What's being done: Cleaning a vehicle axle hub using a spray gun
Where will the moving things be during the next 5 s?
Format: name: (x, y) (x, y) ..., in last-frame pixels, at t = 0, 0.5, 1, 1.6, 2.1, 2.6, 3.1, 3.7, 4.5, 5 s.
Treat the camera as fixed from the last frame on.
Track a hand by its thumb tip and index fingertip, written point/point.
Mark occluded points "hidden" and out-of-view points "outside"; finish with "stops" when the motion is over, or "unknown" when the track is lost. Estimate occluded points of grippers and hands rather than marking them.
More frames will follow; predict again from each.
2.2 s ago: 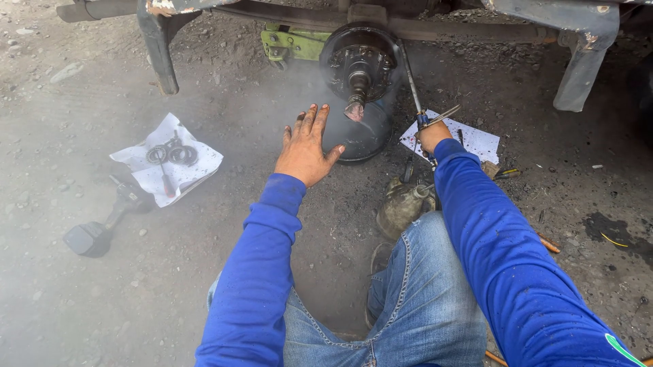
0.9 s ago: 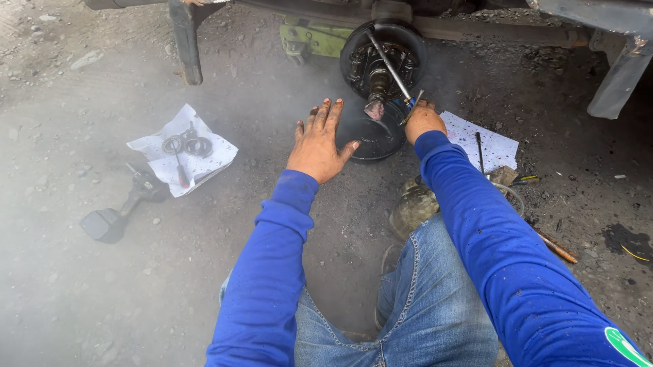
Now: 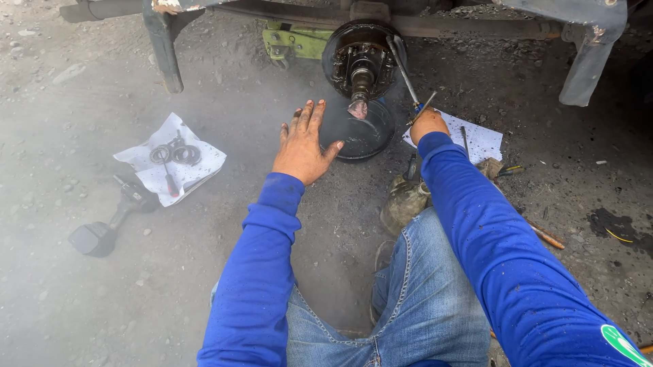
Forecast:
spray gun with long metal wand: (417, 104) (418, 115) (413, 110) (398, 99) (386, 99) (391, 93) (384, 96) (367, 100) (365, 105) (372, 102)
right hand: (419, 123)/(427, 120) (417, 138)/(419, 144) (414, 134)/(415, 129) (401, 115)/(406, 114) (392, 114)/(402, 101) (401, 110)/(408, 98) (396, 110)/(401, 98) (382, 109)/(385, 99) (379, 111)/(383, 108) (383, 111)/(387, 107)

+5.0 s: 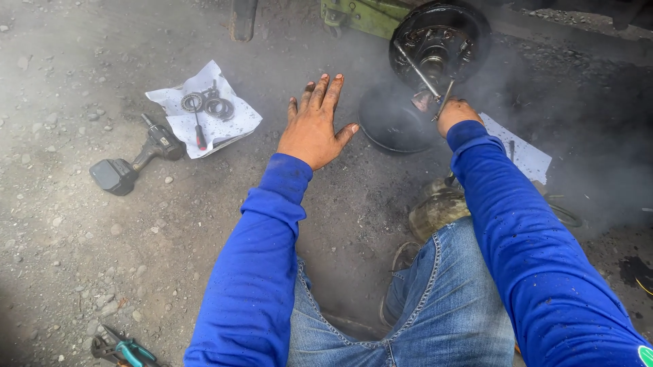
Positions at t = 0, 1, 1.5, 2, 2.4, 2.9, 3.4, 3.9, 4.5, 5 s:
spray gun with long metal wand: (438, 99) (454, 104) (456, 103) (450, 103) (444, 104) (462, 106) (461, 106) (453, 108) (448, 107) (440, 101)
left hand: (355, 125)/(338, 76) (363, 128)/(346, 78) (362, 128)/(345, 78) (366, 126)/(348, 75) (368, 124)/(350, 71) (362, 118)/(342, 64) stops
right hand: (449, 112)/(452, 108) (461, 119)/(466, 118) (460, 120)/(468, 118) (453, 119)/(463, 115) (448, 118)/(457, 116) (472, 129)/(475, 121) (464, 118)/(470, 118) (457, 119)/(461, 127) (449, 113)/(454, 120) (441, 106)/(448, 113)

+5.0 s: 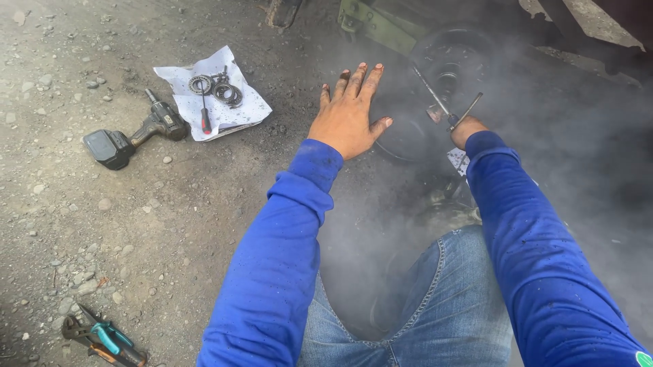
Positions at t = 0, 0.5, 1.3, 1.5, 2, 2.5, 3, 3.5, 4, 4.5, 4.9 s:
spray gun with long metal wand: (450, 116) (445, 112) (469, 135) (467, 138) (463, 139) (471, 137) (473, 143) (474, 145) (475, 143) (476, 147) (470, 147)
left hand: (390, 119)/(378, 66) (390, 117)/(379, 64) (411, 126)/(401, 67) (410, 126)/(399, 67) (416, 127)/(404, 69) (421, 127)/(411, 71) (428, 130)/(420, 73) (492, 105)/(442, 42) (551, 168)/(577, 109) (461, 105)/(439, 60) (466, 105)/(440, 58)
right hand: (451, 121)/(456, 129) (427, 109)/(453, 117) (474, 156)/(469, 151) (474, 160)/(468, 151) (471, 163)/(464, 157) (478, 160)/(470, 159) (475, 162)/(470, 165) (476, 165)/(469, 169) (477, 162)/(476, 167) (469, 164)/(463, 168) (461, 168)/(457, 171)

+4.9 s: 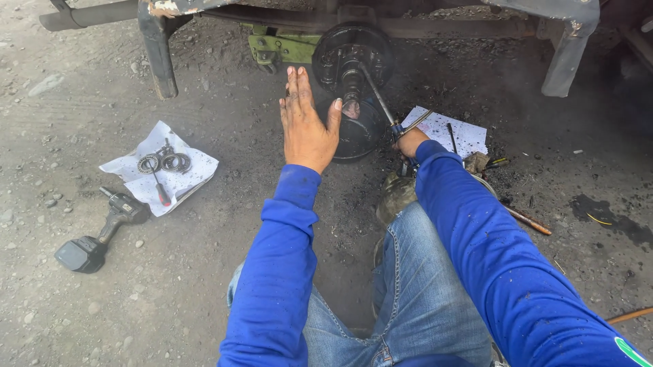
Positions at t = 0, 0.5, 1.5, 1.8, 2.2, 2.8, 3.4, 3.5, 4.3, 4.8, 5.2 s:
left hand: (338, 100)/(300, 70) (330, 98)/(291, 68) (322, 102)/(288, 77) (330, 103)/(295, 73) (329, 104)/(293, 70) (328, 104)/(291, 72) (325, 105)/(290, 74) (324, 105)/(289, 74) (320, 106)/(284, 75) stops
right hand: (395, 145)/(392, 149) (392, 150)/(394, 151) (399, 148)/(401, 149) (397, 147)/(401, 148) (395, 138)/(398, 141) (402, 133)/(402, 135) (397, 127)/(401, 128) (397, 127)/(401, 128) (397, 127)/(405, 124) (398, 129)/(408, 128) (397, 132)/(405, 130)

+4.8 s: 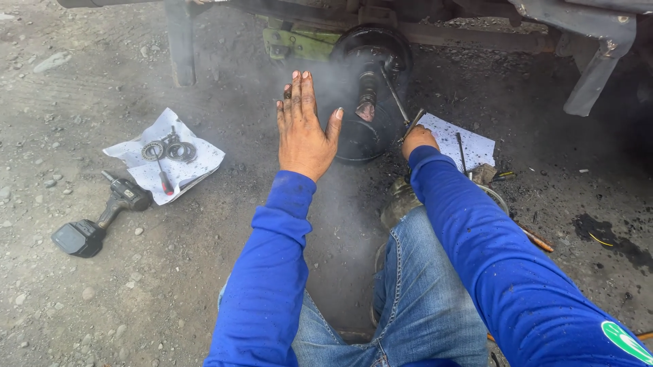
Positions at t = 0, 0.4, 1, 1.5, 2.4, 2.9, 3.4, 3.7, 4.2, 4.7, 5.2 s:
spray gun with long metal wand: (407, 122) (405, 124) (408, 122) (410, 121) (417, 145) (406, 148) (403, 152) (420, 158) (455, 154) (439, 158) (447, 160)
left hand: (339, 109)/(306, 75) (338, 109)/(304, 75) (340, 109)/(305, 75) (339, 110)/(305, 75) (220, 117)/(171, 97) (191, 139)/(141, 127) (200, 133)/(154, 120) (225, 121)/(185, 107) (285, 139)/(255, 120) (285, 152)/(252, 133) (247, 152)/(212, 142)
right hand: (410, 137)/(419, 137) (408, 139)/(416, 139) (410, 136)/(420, 135) (415, 139)/(422, 136) (406, 159)/(408, 157) (396, 161)/(395, 160) (394, 164)/(391, 165) (409, 173)/(405, 173) (439, 169)/(438, 167) (427, 173)/(425, 172) (432, 177)/(431, 175)

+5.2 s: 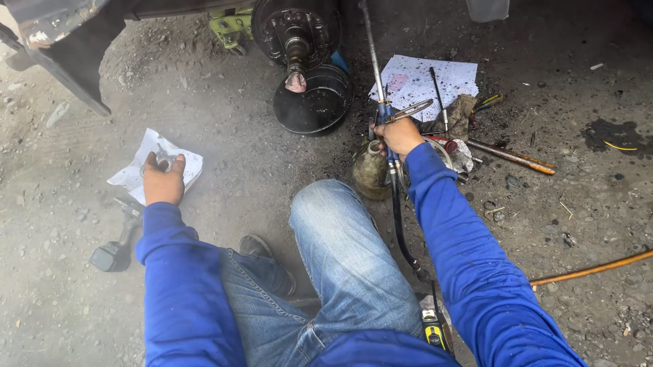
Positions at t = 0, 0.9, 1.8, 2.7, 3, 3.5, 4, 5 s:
spray gun with long metal wand: (385, 109) (343, 127) (338, 127) (338, 126) (339, 125) (336, 124) (330, 118) (326, 109)
left hand: (181, 158)/(152, 156) (162, 176)/(132, 174) (148, 198)/(114, 200) (140, 199)/(108, 202) stops
right hand: (373, 131)/(373, 129) (334, 141)/(335, 141) (327, 138)/(327, 139) (329, 140)/(330, 138) (330, 140)/(330, 139) (327, 139)/(327, 138) (324, 136)/(323, 141) (318, 126)/(323, 129)

